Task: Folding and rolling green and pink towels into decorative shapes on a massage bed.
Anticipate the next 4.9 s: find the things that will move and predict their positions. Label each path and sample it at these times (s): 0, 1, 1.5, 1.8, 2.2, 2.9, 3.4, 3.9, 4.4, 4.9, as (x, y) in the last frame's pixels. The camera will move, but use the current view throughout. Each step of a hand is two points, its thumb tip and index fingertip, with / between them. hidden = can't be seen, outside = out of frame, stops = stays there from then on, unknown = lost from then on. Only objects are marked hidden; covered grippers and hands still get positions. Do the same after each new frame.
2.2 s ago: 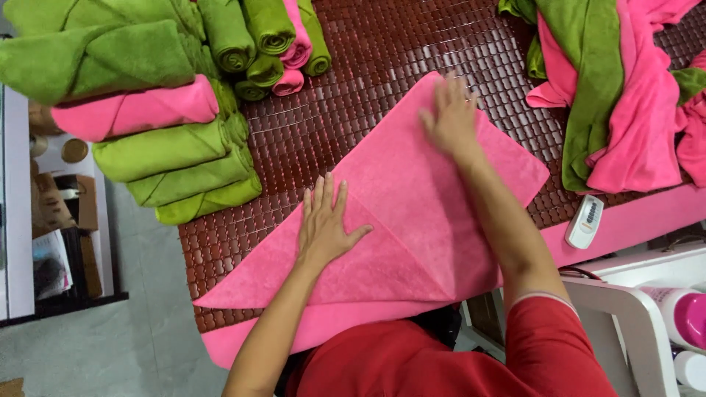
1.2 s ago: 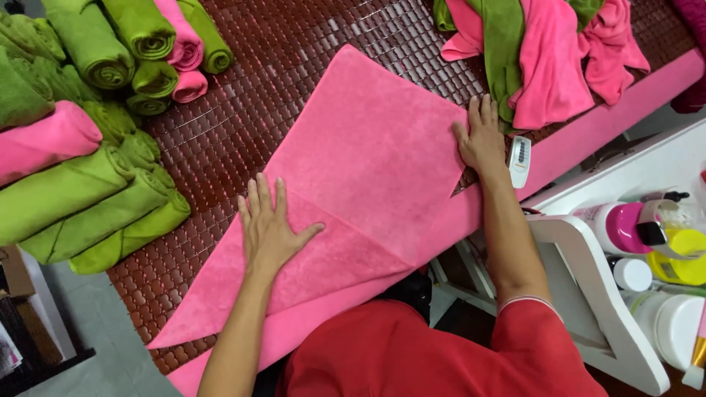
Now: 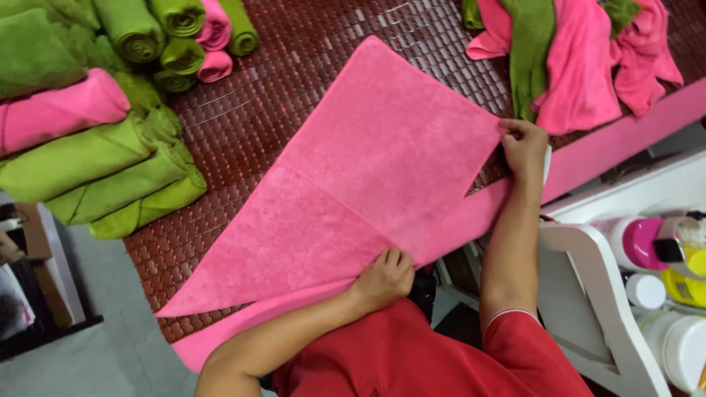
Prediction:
pink towel: (351, 190) (314, 179) (312, 181) (314, 180) (312, 180) (305, 178) (306, 180) (310, 178) (307, 178) (305, 178)
left hand: (409, 266)/(402, 269) (279, 183)/(274, 180) (280, 184)/(274, 180) (275, 174)/(269, 174) (282, 182)/(268, 179) (311, 273)/(288, 237) (305, 193)/(295, 171) (349, 216)/(300, 166) (349, 215)/(294, 162) (346, 276)/(311, 231)
right hand: (507, 138)/(500, 123) (371, 34)/(373, 31) (372, 36)/(377, 31) (351, 73)/(353, 52) (344, 81)/(351, 46) (291, 207)/(267, 184) (313, 175)/(302, 149) (394, 73)/(413, 51) (338, 76)/(340, 62) (272, 200)/(254, 168)

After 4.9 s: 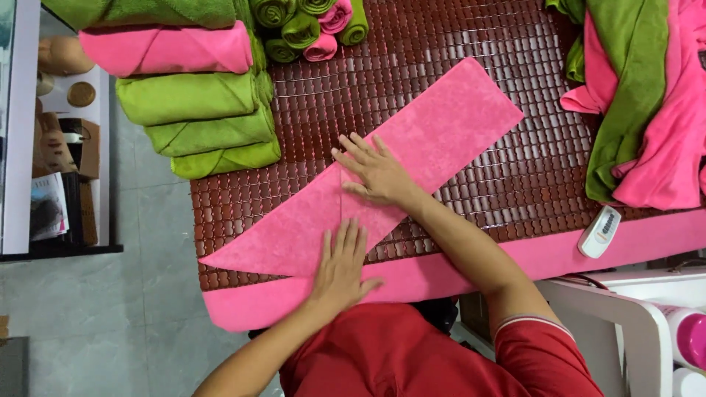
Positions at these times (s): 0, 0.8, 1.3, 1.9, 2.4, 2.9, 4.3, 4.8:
pink towel: (375, 176) (375, 180) (374, 179) (374, 180) (396, 195) (401, 203) (406, 197) (395, 202)
left hand: (386, 281)/(364, 228) (376, 249)/(357, 204) (256, 257)/(212, 238) (343, 268)/(351, 255) (327, 264)/(337, 257) (324, 266)/(335, 261) (268, 247)/(260, 248) (263, 227)/(256, 218)
right hand: (339, 187)/(330, 153) (443, 144)/(459, 115) (504, 112)/(522, 101) (506, 112)/(519, 103) (555, 167)/(563, 159) (556, 200)/(552, 184) (542, 157)/(554, 141) (542, 156)/(550, 150)

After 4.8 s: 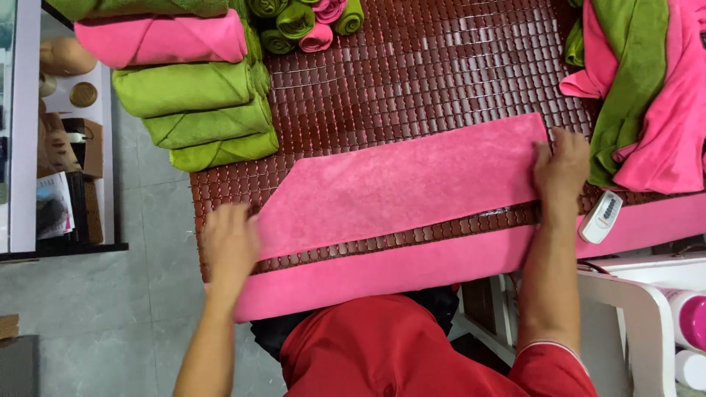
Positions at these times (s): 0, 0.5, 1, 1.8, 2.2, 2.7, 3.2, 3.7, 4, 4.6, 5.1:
pink towel: (392, 190) (395, 186) (393, 185) (388, 187) (392, 188) (387, 188) (387, 187) (364, 193) stops
left hand: (261, 216)/(254, 208) (406, 216)/(392, 162) (407, 225)/(389, 162) (343, 210)/(337, 181) (403, 224)/(396, 172) (405, 225)/(394, 171) (405, 225)/(394, 172) (404, 226)/(395, 172) (404, 224)/(394, 172) (440, 219)/(422, 152) (425, 222)/(412, 159)
right hand: (540, 141)/(548, 133) (441, 164)/(450, 134) (471, 140)/(495, 112) (409, 174)/(414, 145) (459, 157)/(469, 128) (527, 157)/(557, 148) (534, 152)/(546, 154) (413, 187)/(417, 183) (414, 192)/(415, 185) (435, 174)/(452, 135) (424, 191)/(447, 150)

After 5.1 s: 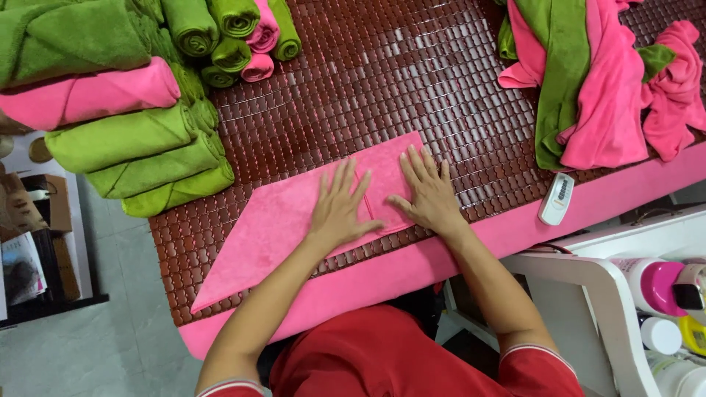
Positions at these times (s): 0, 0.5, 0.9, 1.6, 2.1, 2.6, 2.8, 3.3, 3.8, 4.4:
pink towel: (325, 210) (322, 212) (325, 213) (376, 193) (417, 131) (415, 153) (413, 153) (411, 149) stops
left hand: (388, 230)/(367, 171) (232, 278)/(185, 268) (259, 204)/(261, 190) (350, 123)/(351, 121) (423, 238)/(423, 221) (370, 252)/(378, 237) (364, 249)/(371, 235) (367, 240)/(375, 233) (369, 219)/(372, 215) (367, 228)/(376, 220)
right hand: (384, 200)/(400, 157) (384, 207)/(401, 153) (421, 170)/(430, 160) (480, 204)/(479, 192) (466, 228)/(462, 211) (436, 250)/(435, 240) (440, 250)/(439, 239) (437, 245)/(435, 237) (435, 224)/(438, 217) (436, 235)/(438, 227)

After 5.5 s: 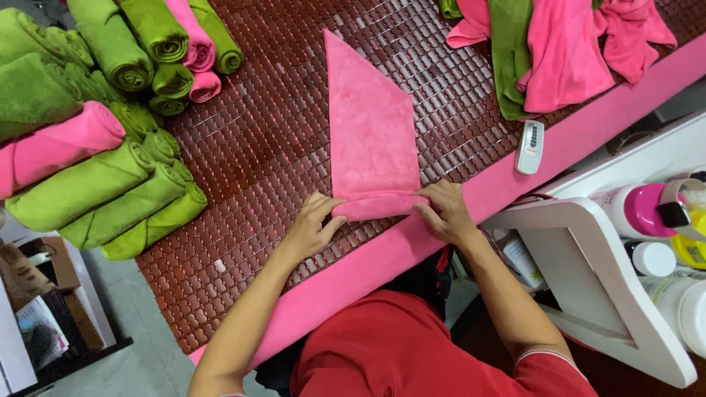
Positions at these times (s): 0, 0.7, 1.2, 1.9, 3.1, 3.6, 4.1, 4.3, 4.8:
pink towel: (372, 143) (368, 138) (365, 151) (362, 159) (358, 174) (360, 179) (358, 180) (357, 181) (351, 181)
left hand: (345, 216)/(347, 202) (341, 215)/(345, 196) (340, 210)/(348, 200) (343, 207)/(341, 193) (344, 219)/(346, 196) (344, 229)/(347, 195) (341, 200)/(339, 185) (342, 198)/(338, 186) (339, 205)/(335, 180)
right hand: (413, 202)/(413, 196) (406, 208)/(408, 189) (404, 193)/(407, 188) (401, 191)/(403, 180) (398, 194)/(394, 187) (388, 213)/(394, 190) (385, 200)/(380, 184) (360, 209)/(362, 184) (367, 203)/(365, 178)

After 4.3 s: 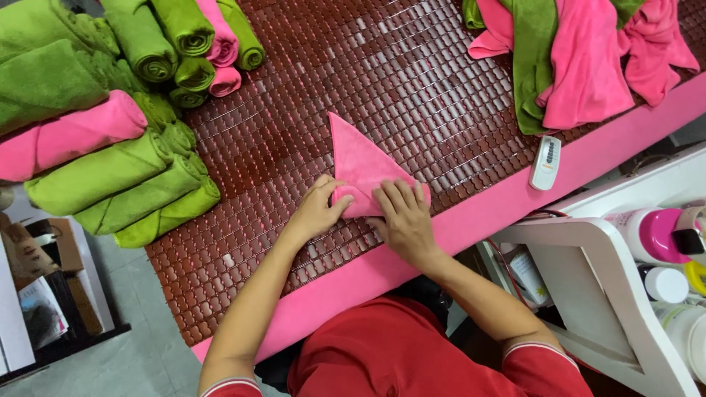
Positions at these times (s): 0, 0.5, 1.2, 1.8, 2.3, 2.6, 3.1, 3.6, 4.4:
pink towel: (370, 185) (364, 185) (368, 168) (341, 198) (301, 231) (309, 229) (314, 232) (317, 232) (306, 231)
left hand: (353, 201)/(350, 189) (350, 208)/(348, 183) (349, 181)/(343, 155) (347, 186)/(306, 150) (323, 222)/(330, 178) (328, 215)/(334, 191) (329, 221)/(333, 211) (329, 218)/(333, 214) (334, 235)/(311, 191)
right hand: (371, 213)/(375, 189) (378, 208)/(377, 183) (364, 191)/(369, 167) (345, 210)/(354, 187) (348, 210)/(346, 201) (354, 225)/(335, 208) (352, 217)/(340, 221) (342, 210)/(344, 206) (330, 222)/(332, 223)

